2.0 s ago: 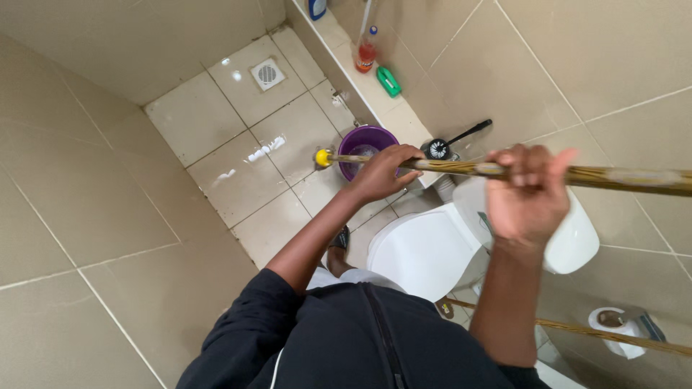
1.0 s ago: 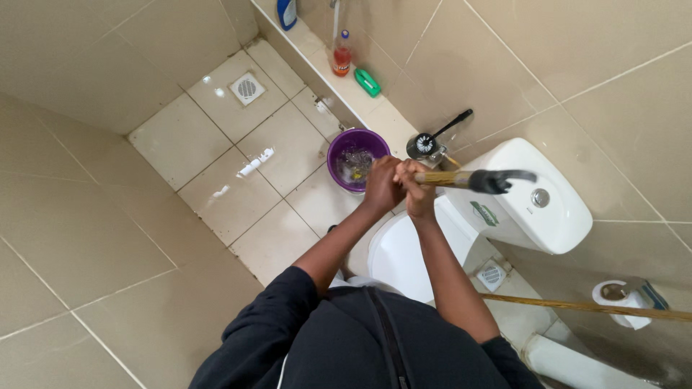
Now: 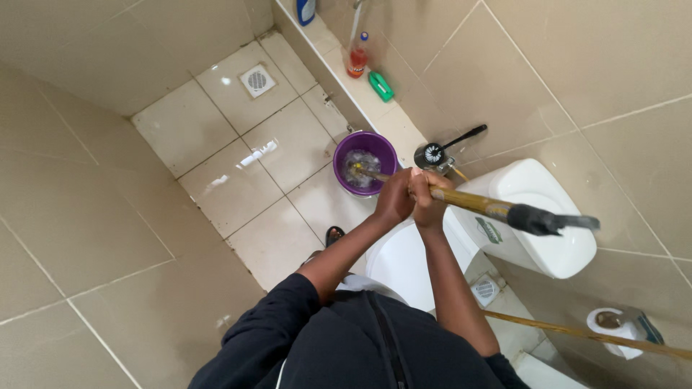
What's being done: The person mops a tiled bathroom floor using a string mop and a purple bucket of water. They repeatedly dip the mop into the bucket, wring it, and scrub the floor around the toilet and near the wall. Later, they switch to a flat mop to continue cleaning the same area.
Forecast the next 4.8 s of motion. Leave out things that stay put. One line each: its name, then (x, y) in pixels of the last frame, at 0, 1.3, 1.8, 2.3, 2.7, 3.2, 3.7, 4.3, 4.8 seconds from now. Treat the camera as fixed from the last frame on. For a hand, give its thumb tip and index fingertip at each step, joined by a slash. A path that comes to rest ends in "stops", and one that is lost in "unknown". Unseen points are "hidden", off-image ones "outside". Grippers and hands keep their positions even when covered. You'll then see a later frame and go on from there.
string mop with wooden handle: (404, 185) (402, 142) (375, 105) (349, 68) (150, 12) (136, 76) (136, 74) (88, 63) (83, 28)
left hand: (419, 186)/(417, 183) (341, 186)/(344, 186) (298, 173)/(299, 180) (295, 157)/(294, 164) (229, 83)/(200, 58) (190, 75)/(185, 80) (197, 71)/(193, 86) (154, 72)/(152, 78) (148, 43)/(149, 54)
right hand: (418, 174)/(417, 195) (461, 85)/(459, 112) unknown

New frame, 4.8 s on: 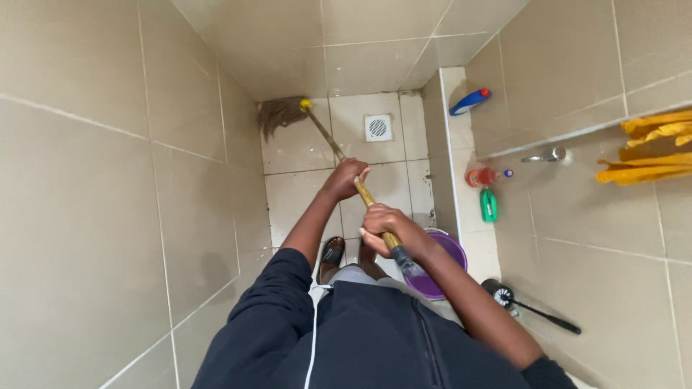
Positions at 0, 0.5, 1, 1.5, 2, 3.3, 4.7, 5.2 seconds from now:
string mop with wooden handle: (344, 162) (462, 184) (433, 191) (389, 188) (453, 193) (421, 234) (358, 246) (413, 261)
left hand: (372, 171)/(364, 176) (474, 194)/(467, 193) (443, 205)/(447, 205) (403, 181)/(398, 183) (460, 193)/(452, 192) (426, 222)/(420, 229) (386, 255)/(373, 257) (417, 266)/(418, 262)
right hand: (364, 231)/(384, 234) (465, 220)/(473, 235) (505, 231)/(501, 249) (435, 218)/(437, 231) (450, 238)/(462, 251) (470, 291)/(481, 303) (429, 303)/(418, 316) (474, 335)/(483, 344)

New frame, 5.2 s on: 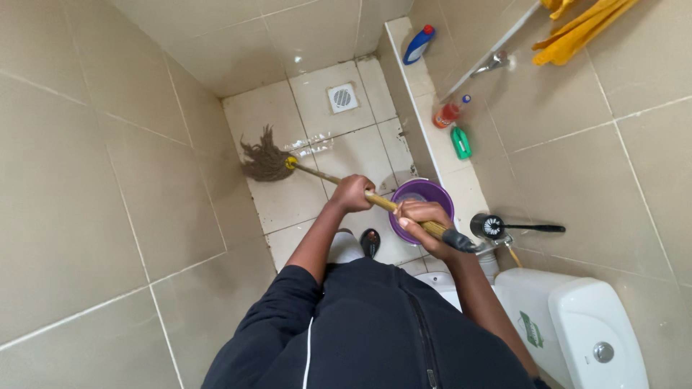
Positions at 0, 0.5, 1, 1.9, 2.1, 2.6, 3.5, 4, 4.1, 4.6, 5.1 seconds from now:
string mop with wooden handle: (348, 187) (376, 139) (386, 127) (330, 162) (316, 146) (338, 163) (305, 190) (289, 194) (285, 194) (252, 188) (225, 181)
left hand: (367, 200)/(368, 196) (399, 170)/(392, 164) (413, 161)/(405, 161) (369, 177)/(359, 185) (356, 165)/(345, 173) (373, 180)/(365, 183) (338, 197)/(335, 199) (329, 201)/(324, 206) (326, 202)/(321, 207) (290, 197)/(285, 200) (265, 196)/(255, 196)
right hand: (397, 223)/(410, 230) (410, 194)/(421, 205) (423, 169)/(427, 183) (371, 201)/(386, 206) (355, 183)/(367, 188) (370, 196)/(386, 202) (340, 226)/(354, 226) (326, 236)/(339, 237) (321, 237)/(334, 238) (273, 228)/(288, 230) (230, 242)/(243, 242)

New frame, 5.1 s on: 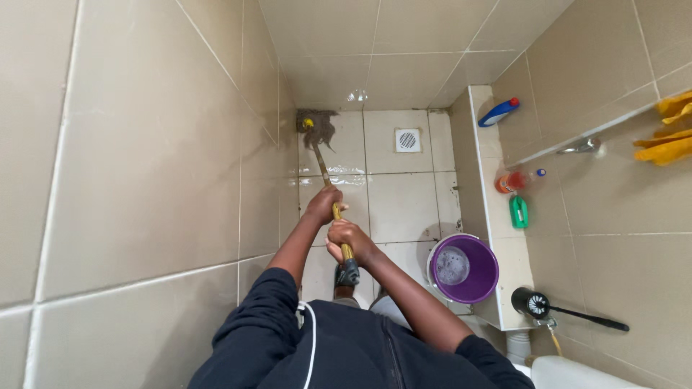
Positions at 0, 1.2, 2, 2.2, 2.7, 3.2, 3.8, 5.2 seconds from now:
string mop with wooden handle: (328, 184) (363, 173) (413, 212) (410, 205) (452, 244) (477, 249) (531, 229) (531, 164)
left hand: (347, 208)/(337, 205) (368, 203)/(368, 203) (411, 247)/(406, 242) (404, 234)/(403, 229) (441, 277)/(437, 267) (453, 275)/(452, 269) (525, 274)/(520, 265) (517, 205)/(514, 200)
right hand: (329, 243)/(341, 247) (359, 229)/(371, 237) (413, 267)/(424, 281) (404, 264)/(414, 275) (465, 301)/(471, 317) (476, 300)/(485, 318) (540, 275)/(548, 291) (544, 199)/(556, 211)

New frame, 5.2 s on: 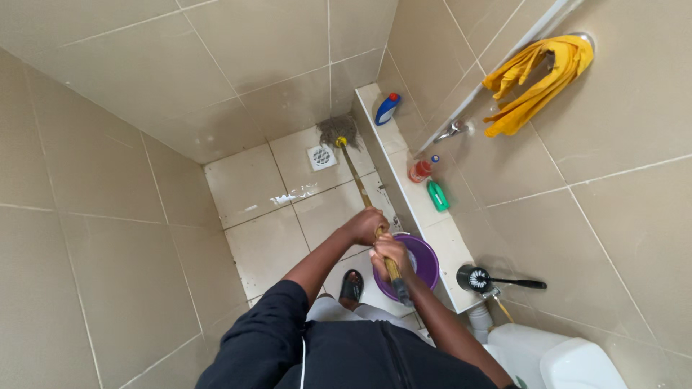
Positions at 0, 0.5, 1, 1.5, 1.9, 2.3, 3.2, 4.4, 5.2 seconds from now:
string mop with wooden handle: (369, 205) (365, 192) (304, 223) (322, 208) (384, 218) (387, 266) (307, 335) outside outside
left hand: (383, 239)/(379, 235) (389, 219)/(382, 218) (351, 243)/(336, 241) (355, 223)/(349, 226) (404, 247)/(399, 244) (423, 295)/(412, 289) (358, 343)/(346, 345) outside outside
right hand: (373, 250)/(386, 258) (382, 229)/(394, 239) (348, 249)/(351, 256) (351, 247)/(364, 253) (389, 267)/(403, 278) (418, 317)/(432, 330) (346, 386)/outside outside outside

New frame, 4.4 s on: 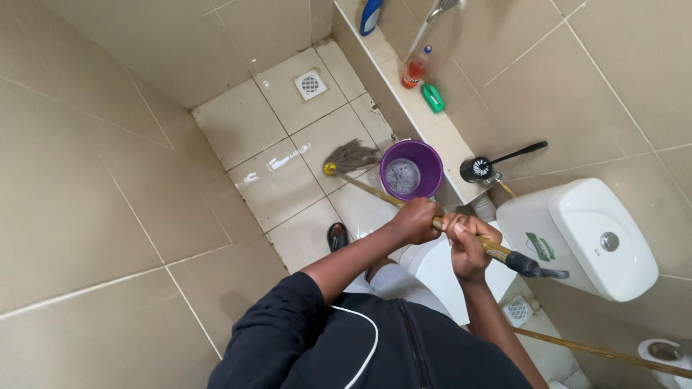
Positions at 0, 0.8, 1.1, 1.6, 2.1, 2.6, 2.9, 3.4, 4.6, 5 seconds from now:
string mop with wooden handle: (401, 204) (385, 280) (436, 292) (522, 316) (513, 275) (460, 256) (484, 258) (476, 251) (457, 237) (489, 253)
left hand: (436, 229)/(435, 223) (395, 268)/(384, 273) (423, 266)/(410, 267) (533, 320)/(525, 314) (500, 260)/(490, 254) (460, 257)/(453, 254) (482, 256)/(471, 256) (476, 253)/(466, 250) (452, 248)/(448, 228) (461, 227)/(462, 229)
right hand: (459, 226)/(466, 244) (450, 353)/(471, 363) outside outside (601, 363)/(604, 378) (450, 296)/(470, 309) (489, 298)/(506, 313) (480, 290)/(500, 297) (473, 265)/(481, 279) (546, 319)/(557, 336)

